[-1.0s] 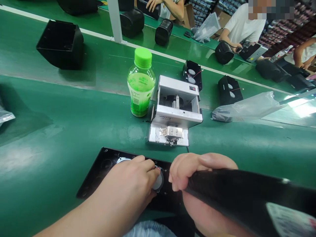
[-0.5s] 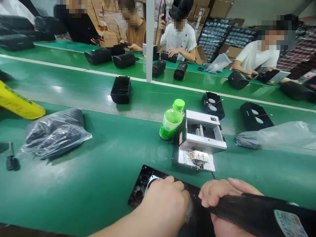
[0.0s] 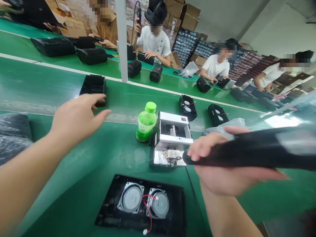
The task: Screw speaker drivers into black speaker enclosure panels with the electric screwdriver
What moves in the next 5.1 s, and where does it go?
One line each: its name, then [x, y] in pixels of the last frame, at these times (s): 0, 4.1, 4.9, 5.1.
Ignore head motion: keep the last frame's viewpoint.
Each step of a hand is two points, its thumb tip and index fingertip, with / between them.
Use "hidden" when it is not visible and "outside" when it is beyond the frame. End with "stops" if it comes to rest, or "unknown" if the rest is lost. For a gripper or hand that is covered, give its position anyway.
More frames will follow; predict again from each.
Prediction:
black electric screwdriver: [257, 149] outside [252, 224] [242, 165]
left hand: [107, 106]/[101, 99] [158, 219]/[163, 199] [157, 217]/[156, 220] outside/[158, 232]
right hand: outside/[231, 134] [220, 235]/outside outside/[239, 185] unknown

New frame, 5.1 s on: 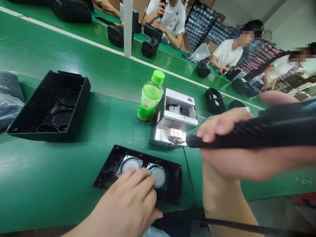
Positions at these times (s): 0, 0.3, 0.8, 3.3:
black electric screwdriver: [262, 130] [235, 118] hidden [227, 184]
black enclosure panel with two speaker drivers: [141, 175] [142, 176] [142, 175] [151, 173]
left hand: [163, 203]/[153, 197] [150, 202]/[158, 194] [151, 201]/[156, 195] [142, 191]/[144, 185]

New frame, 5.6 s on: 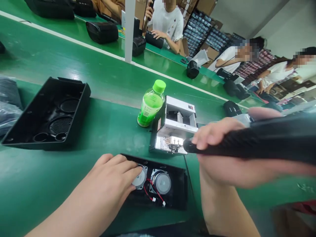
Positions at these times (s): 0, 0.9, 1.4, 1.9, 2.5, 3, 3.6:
black electric screwdriver: [262, 140] [263, 158] [263, 206] [233, 153] [207, 146] [203, 149] [198, 153]
left hand: [135, 177]/[144, 174] [144, 176]/[152, 165] [165, 186]/[165, 192] [139, 181]/[141, 175] [136, 181]/[145, 175] [137, 184]/[144, 174] [133, 185]/[140, 180]

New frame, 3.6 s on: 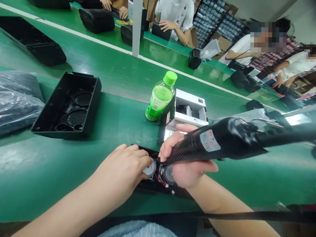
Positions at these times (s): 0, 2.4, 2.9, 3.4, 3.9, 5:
black electric screwdriver: [212, 142] hidden hidden [234, 199] [215, 186] [226, 231]
black enclosure panel with two speaker drivers: [158, 171] [158, 179] [159, 177] [158, 171] [157, 171] [155, 173]
left hand: [143, 174]/[149, 170] [160, 189]/[157, 201] [156, 188]/[150, 200] [146, 174]/[152, 166] [145, 174]/[151, 167] [142, 174]/[147, 172]

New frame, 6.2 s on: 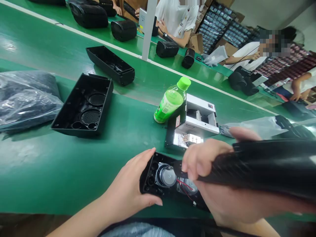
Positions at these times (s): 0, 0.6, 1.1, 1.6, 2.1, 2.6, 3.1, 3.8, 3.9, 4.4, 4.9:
black electric screwdriver: [257, 166] [220, 147] [221, 146] [219, 147] [223, 181] [223, 162] [218, 141] hidden outside [311, 120] [306, 230]
left hand: [159, 200]/[153, 150] [162, 204]/[155, 151] [163, 205]/[156, 151] [162, 205]/[156, 151] [162, 205]/[154, 151] [163, 204]/[155, 151] [163, 201]/[154, 150] [157, 195]/[153, 150] [154, 191]/[152, 149] [157, 194]/[151, 149] [159, 199]/[154, 150]

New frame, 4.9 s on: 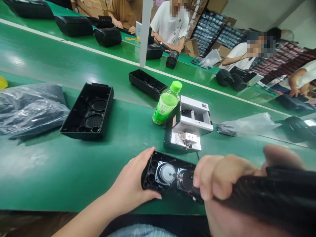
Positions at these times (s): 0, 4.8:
black enclosure panel with two speaker drivers: [175, 176] [139, 82]
empty black enclosure panel: [89, 111] [85, 119]
left hand: [159, 196]/[153, 149] [91, 140]/[86, 137]

